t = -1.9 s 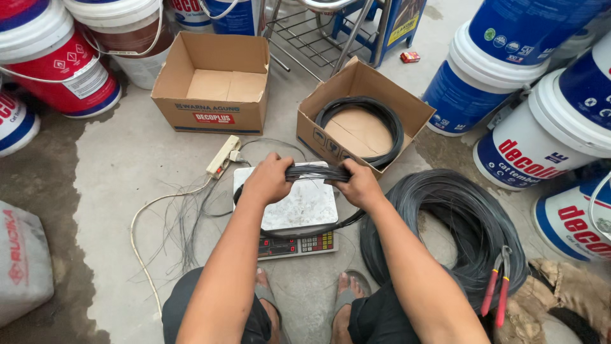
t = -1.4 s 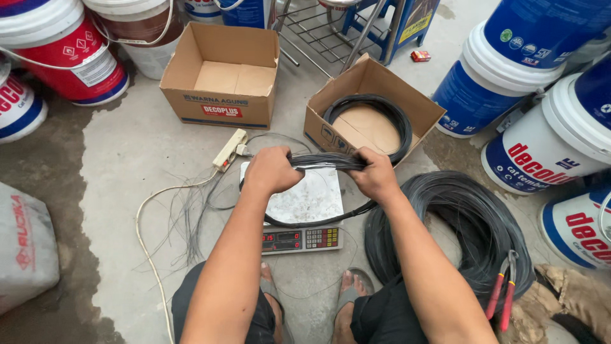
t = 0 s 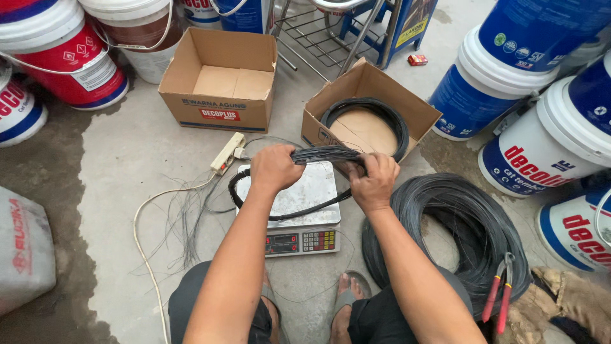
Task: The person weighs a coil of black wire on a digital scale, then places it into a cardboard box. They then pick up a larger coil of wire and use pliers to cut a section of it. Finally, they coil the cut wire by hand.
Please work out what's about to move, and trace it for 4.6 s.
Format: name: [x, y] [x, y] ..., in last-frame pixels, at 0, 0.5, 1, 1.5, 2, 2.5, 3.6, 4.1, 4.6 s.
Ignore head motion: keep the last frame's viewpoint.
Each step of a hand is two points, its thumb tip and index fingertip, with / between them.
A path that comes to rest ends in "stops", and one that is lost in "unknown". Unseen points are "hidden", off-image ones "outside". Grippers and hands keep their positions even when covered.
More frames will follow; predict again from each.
small coil of black wire: [298, 183] [298, 184] [314, 192] [311, 189] [310, 186] [307, 187] stops
left hand: [299, 166]/[294, 164] [299, 166]/[298, 164] [321, 185]/[321, 178] [323, 178]/[324, 171] [326, 173]/[322, 167] [322, 170]/[320, 166] [322, 173]/[314, 172] [320, 171]/[312, 172] [322, 171]/[315, 168]
right hand: [349, 165]/[359, 159] [353, 178]/[354, 173] [344, 164]/[345, 159] [367, 146]/[367, 142] [329, 193]/[329, 192] [370, 152]/[372, 153] [333, 200]/[333, 194] [310, 186]/[311, 172] [312, 186]/[310, 194]

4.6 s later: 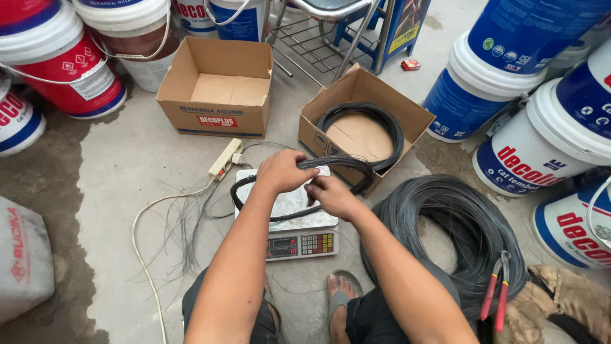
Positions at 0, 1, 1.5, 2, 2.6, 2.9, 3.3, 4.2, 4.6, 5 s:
small coil of black wire: [302, 189] [308, 188] [363, 204] [332, 203] [315, 195] [320, 196] [309, 209] [322, 194] [304, 205] [319, 223]
left hand: [318, 172]/[312, 170] [324, 167]/[318, 160] [374, 168]/[368, 167] [355, 193]/[358, 161] [327, 167]/[318, 164] [330, 171]/[324, 171] [342, 196]/[337, 176] [331, 172]/[322, 171] [334, 189]/[325, 181] [348, 202]/[347, 182]
right hand: [309, 188]/[307, 196] [334, 189]/[337, 182] [370, 184]/[372, 182] [359, 170]/[359, 164] [334, 195]/[331, 175] [333, 191]/[337, 194] [350, 172]/[352, 170] [326, 190]/[325, 190] [340, 169]/[343, 169] [345, 184]/[344, 184]

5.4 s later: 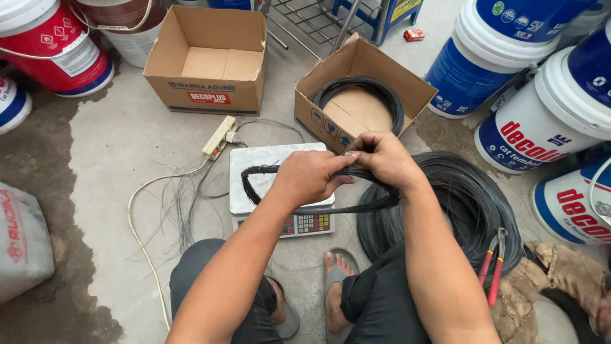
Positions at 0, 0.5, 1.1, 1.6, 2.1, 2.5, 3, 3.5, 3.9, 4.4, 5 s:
small coil of black wire: [320, 189] [319, 192] [317, 188] [319, 191] [319, 182] [318, 185] [319, 184] [314, 171] [290, 157] [284, 180] [284, 184]
left hand: [351, 178]/[353, 160] [350, 176]/[354, 150] [339, 171]/[332, 162] [327, 178]/[332, 158] [339, 165]/[342, 154] [337, 163]/[336, 155] [314, 182]/[316, 160] [282, 160]/[271, 128] [232, 148]/[218, 140] [231, 175]/[221, 165] [231, 185]/[219, 179]
right hand: [345, 158]/[345, 152] [349, 161]/[342, 162] [343, 182]/[335, 152] [340, 168]/[336, 159] [347, 165]/[343, 156] [340, 173]/[337, 157] [335, 167]/[335, 157] [343, 143]/[344, 136] [347, 123]/[352, 122] [333, 154]/[340, 156] [328, 169]/[336, 163]

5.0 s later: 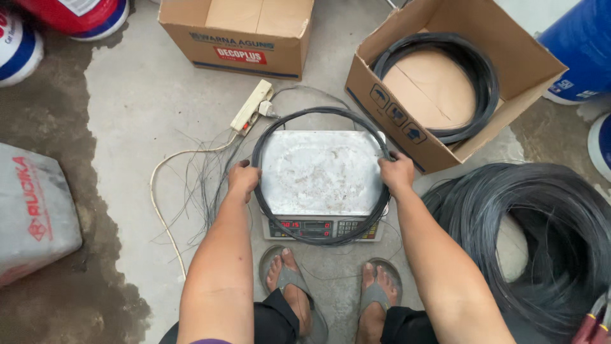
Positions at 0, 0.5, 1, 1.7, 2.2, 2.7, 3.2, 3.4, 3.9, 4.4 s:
small coil of black wire: [322, 176] [324, 174] [324, 173] [326, 174] [324, 174] [345, 165] [373, 166] [384, 154] [432, 133] [456, 94]
left hand: [259, 173]/[246, 162] [266, 171]/[247, 167] [267, 172]/[250, 165] [266, 171]/[250, 164] [268, 167]/[249, 164] [277, 149]/[265, 149] [269, 133]/[286, 151] [274, 125]/[292, 146] [343, 138]/[333, 128] [389, 109]/[360, 85]
right hand: [380, 161]/[390, 153] [376, 163]/[397, 162] [375, 167]/[398, 164] [391, 167]/[398, 163] [390, 165]/[391, 166] [415, 157]/[426, 153] [451, 158]/[468, 158] [463, 158]/[480, 154] [507, 163]/[533, 160] [503, 133]/[522, 137]

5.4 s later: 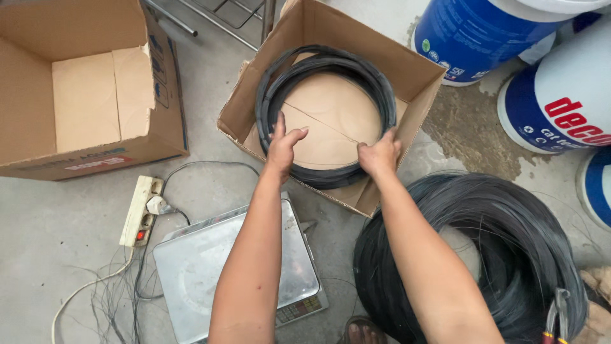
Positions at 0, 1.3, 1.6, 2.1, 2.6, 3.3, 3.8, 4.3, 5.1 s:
left hand: [306, 130]/[281, 113] [328, 228]/[304, 195] [307, 286]/[287, 252] [256, 330]/[249, 313] [262, 329]/[264, 325] outside outside outside outside
right hand: [362, 146]/[395, 128] [334, 203]/[346, 185] [322, 266]/[327, 244] [296, 301]/[297, 280] [294, 311]/[285, 284] [259, 309]/[260, 277] outside outside outside

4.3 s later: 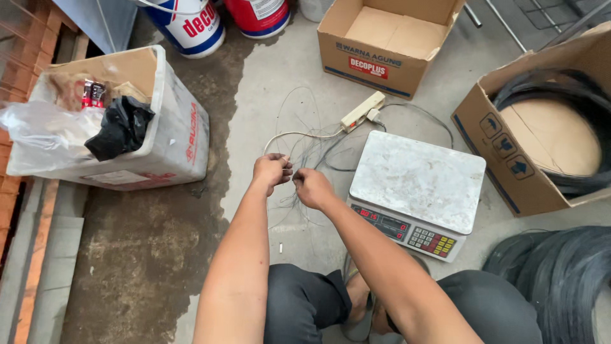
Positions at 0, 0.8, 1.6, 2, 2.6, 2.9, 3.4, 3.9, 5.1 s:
thin strand of wire: [292, 172] [290, 179] [323, 187] [298, 189] [321, 109] [457, 124] [592, 182] outside outside
left hand: [288, 157]/[286, 157] [287, 183]/[273, 170] [318, 203]/[317, 188] [281, 190]/[283, 185] [318, 104]/[329, 101] [436, 125]/[448, 133] [581, 182]/[582, 192] outside outside
right hand: [295, 181]/[293, 180] [299, 178]/[295, 171] [347, 223]/[348, 224] [306, 202]/[306, 202] [373, 195]/[368, 186] [478, 136]/[527, 87] outside outside outside

